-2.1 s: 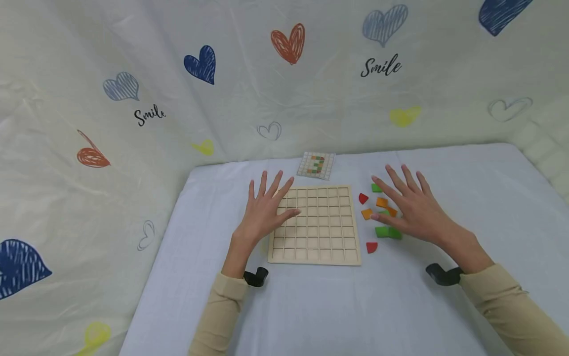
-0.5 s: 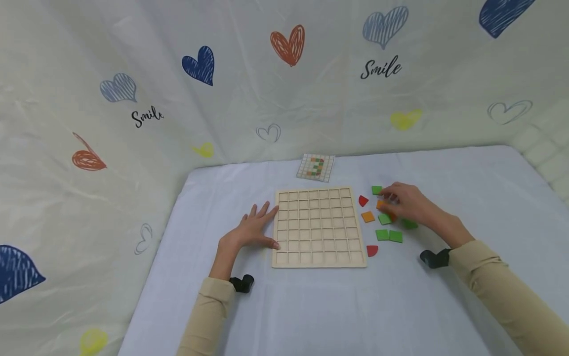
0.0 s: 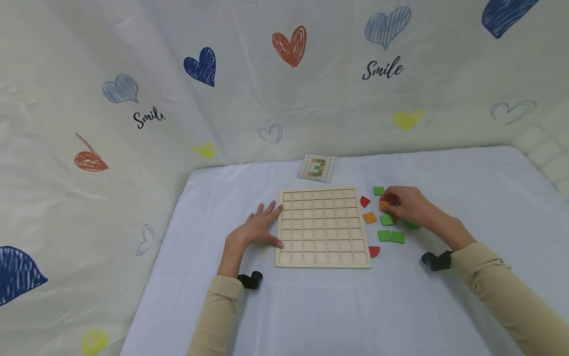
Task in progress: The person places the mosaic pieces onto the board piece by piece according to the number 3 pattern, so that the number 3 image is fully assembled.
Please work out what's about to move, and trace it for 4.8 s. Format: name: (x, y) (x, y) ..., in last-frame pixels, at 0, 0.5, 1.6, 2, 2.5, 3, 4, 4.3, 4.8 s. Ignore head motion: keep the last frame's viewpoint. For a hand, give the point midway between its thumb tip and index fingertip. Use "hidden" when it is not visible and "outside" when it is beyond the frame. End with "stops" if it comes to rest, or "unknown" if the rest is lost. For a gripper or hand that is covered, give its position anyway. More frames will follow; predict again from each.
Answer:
orange square tile: (384, 205) (376, 203) (330, 202) (318, 203) (309, 203) stops
right hand: (390, 207) (384, 202) (340, 200) (326, 201) (317, 203) (316, 204) (332, 204) (346, 202) (365, 200)

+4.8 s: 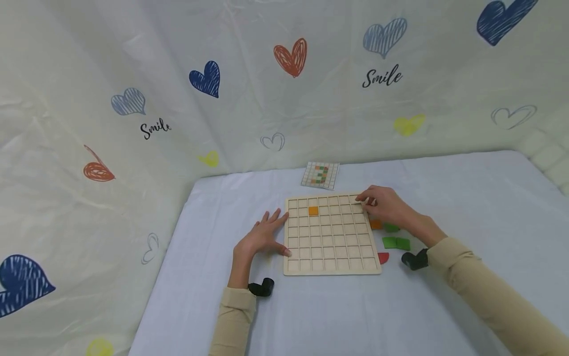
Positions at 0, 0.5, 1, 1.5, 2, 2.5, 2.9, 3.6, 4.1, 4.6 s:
green square tile: (382, 197) (382, 197) (382, 196) (382, 198) (375, 200) (362, 202) (351, 204) (332, 208) (323, 210) (323, 210)
right hand: (368, 205) (380, 202) (387, 198) (387, 198) (384, 197) (372, 201) (360, 205) (341, 207) (333, 209) (332, 210)

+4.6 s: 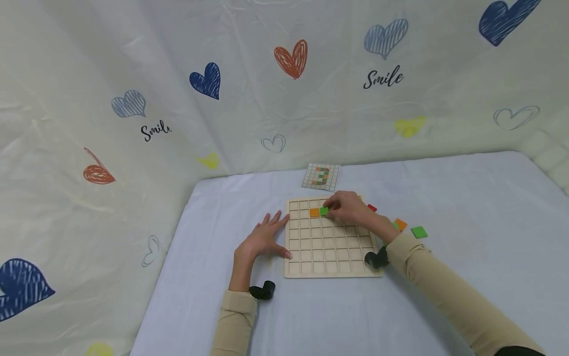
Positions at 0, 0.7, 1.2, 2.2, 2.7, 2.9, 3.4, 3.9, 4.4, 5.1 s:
red quarter-circle tile: (373, 208) (373, 208) (373, 208) (373, 208) (372, 209) (371, 210) (373, 210) (372, 208) (359, 209) (340, 212)
right hand: (333, 212) (333, 212) (341, 211) (376, 210) (381, 211) (380, 211) (381, 211) (379, 211) (368, 210) (350, 213)

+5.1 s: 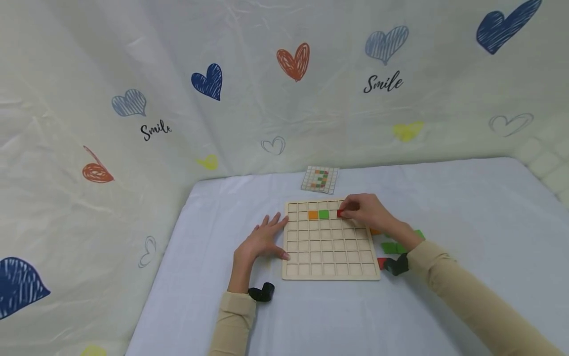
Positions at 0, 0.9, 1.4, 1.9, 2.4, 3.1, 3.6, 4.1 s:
right hand: (349, 214) (343, 213) (351, 212) (369, 214) (381, 224) (394, 232) (395, 228) (391, 223)

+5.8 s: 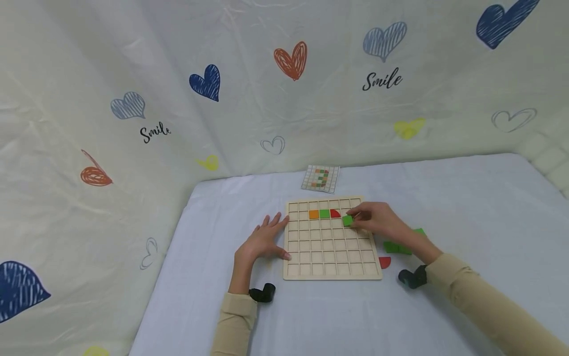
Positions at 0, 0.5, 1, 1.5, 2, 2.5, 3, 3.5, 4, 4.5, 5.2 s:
orange square tile: (377, 228) (377, 228) (377, 228) (377, 228) (377, 228) (377, 228) (377, 229) (376, 229) (377, 228) (374, 227) (357, 228)
right hand: (358, 221) (349, 222) (347, 223) (352, 223) (371, 225) (385, 228) (386, 231) (384, 231) (384, 229) (382, 225) (366, 228)

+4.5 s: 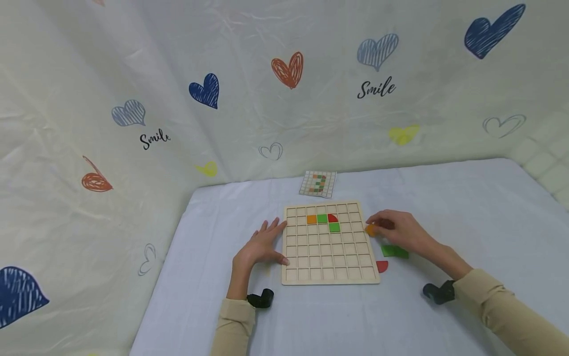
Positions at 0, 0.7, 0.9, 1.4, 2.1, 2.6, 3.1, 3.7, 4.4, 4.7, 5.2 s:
orange square tile: (371, 230) (354, 232) (351, 232) (340, 235) (335, 238) stops
right hand: (378, 229) (363, 232) (361, 233) (350, 236) (345, 238) (348, 237) (361, 237) (376, 240) (387, 247) stops

